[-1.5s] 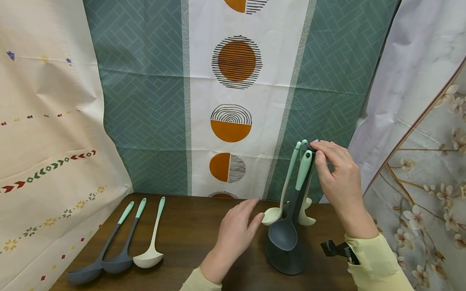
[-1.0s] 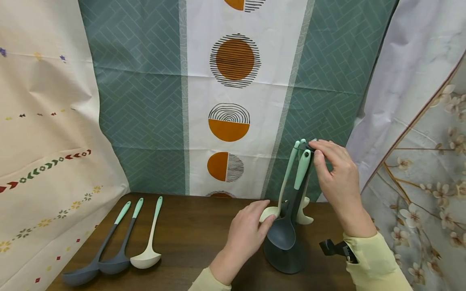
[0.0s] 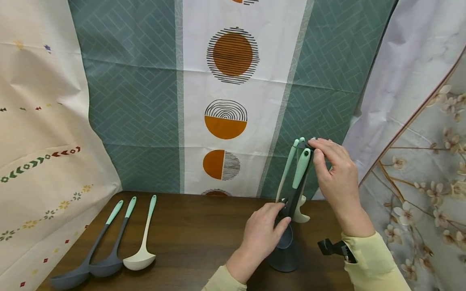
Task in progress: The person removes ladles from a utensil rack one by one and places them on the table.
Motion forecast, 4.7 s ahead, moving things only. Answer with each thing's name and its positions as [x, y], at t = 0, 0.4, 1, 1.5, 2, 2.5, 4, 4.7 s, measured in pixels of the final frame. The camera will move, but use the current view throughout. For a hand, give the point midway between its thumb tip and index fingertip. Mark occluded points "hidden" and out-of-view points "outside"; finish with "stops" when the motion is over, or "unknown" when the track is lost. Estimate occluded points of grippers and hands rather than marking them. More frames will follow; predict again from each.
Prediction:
dark gray ladle with mint handle: [291, 200] [290, 201] [290, 201] [288, 202] [287, 201] [287, 200] [274, 200] [251, 200]
left hand: [286, 213] [287, 215] [288, 216] [285, 216] [285, 215] [285, 215] [271, 215] [250, 215]

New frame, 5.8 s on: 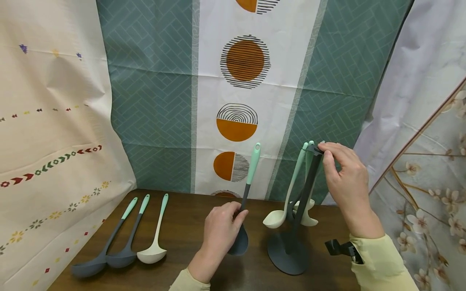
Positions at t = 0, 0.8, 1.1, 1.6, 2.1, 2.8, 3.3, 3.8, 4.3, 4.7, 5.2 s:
dark gray ladle with mint handle: [245, 198] [238, 198] [236, 200] [225, 203] [213, 207] [203, 209] [196, 212] [191, 214] [188, 217] [187, 219] [185, 222]
left hand: [243, 212] [235, 214] [232, 216] [220, 220] [207, 223] [197, 224] [191, 226] [186, 228] [183, 230] [181, 232] [179, 233]

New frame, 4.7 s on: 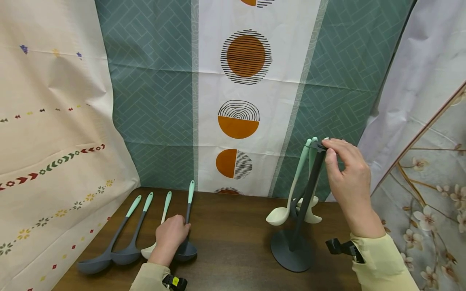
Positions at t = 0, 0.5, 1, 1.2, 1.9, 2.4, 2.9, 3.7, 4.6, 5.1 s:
dark gray ladle with mint handle: [188, 217] [185, 220] [181, 222] [181, 222] [180, 223] [185, 221] [190, 220] stops
left hand: [185, 230] [182, 231] [182, 232] [182, 232] [181, 233] [180, 229] [182, 225] [194, 217] [235, 206] [255, 207]
right hand: [326, 145] [326, 145] [326, 145] [326, 145] [326, 145] [325, 145] [323, 145] [322, 144] [315, 145] [319, 145]

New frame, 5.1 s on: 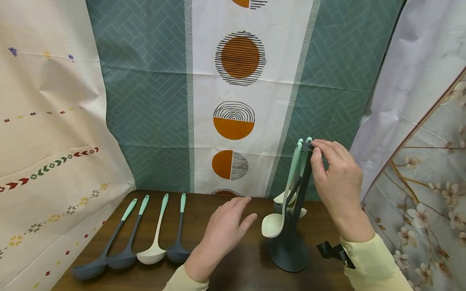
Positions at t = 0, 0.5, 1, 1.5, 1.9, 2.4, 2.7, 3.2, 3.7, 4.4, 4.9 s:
cream ladle with mint handle: [287, 190] [287, 190] [287, 190] [287, 190] [288, 191] [289, 192] [288, 193] [285, 195] [284, 195] [274, 198] [266, 199]
left hand: [251, 208] [267, 207] [275, 204] [282, 204] [287, 205] [288, 210] [287, 212] [285, 214] [283, 214] [275, 217] [268, 216]

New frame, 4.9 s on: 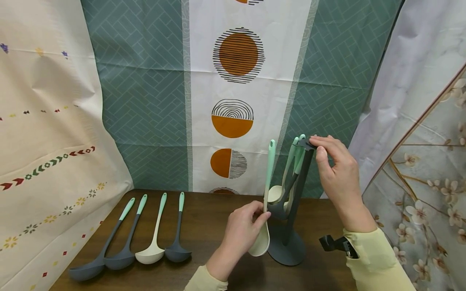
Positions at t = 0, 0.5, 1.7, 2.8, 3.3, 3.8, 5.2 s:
cream ladle with mint handle: [266, 198] [259, 199] [232, 203] [212, 211] [207, 215] [206, 218] [202, 227]
left hand: [267, 214] [258, 215] [231, 217] [211, 222] [205, 226] [203, 229] [198, 235]

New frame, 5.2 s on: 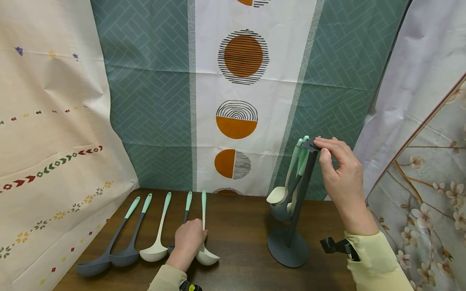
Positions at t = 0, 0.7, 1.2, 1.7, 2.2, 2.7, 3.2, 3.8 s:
left hand: [201, 234] [201, 237] [201, 236] [202, 228] [226, 215] [244, 211] [253, 207] [262, 200]

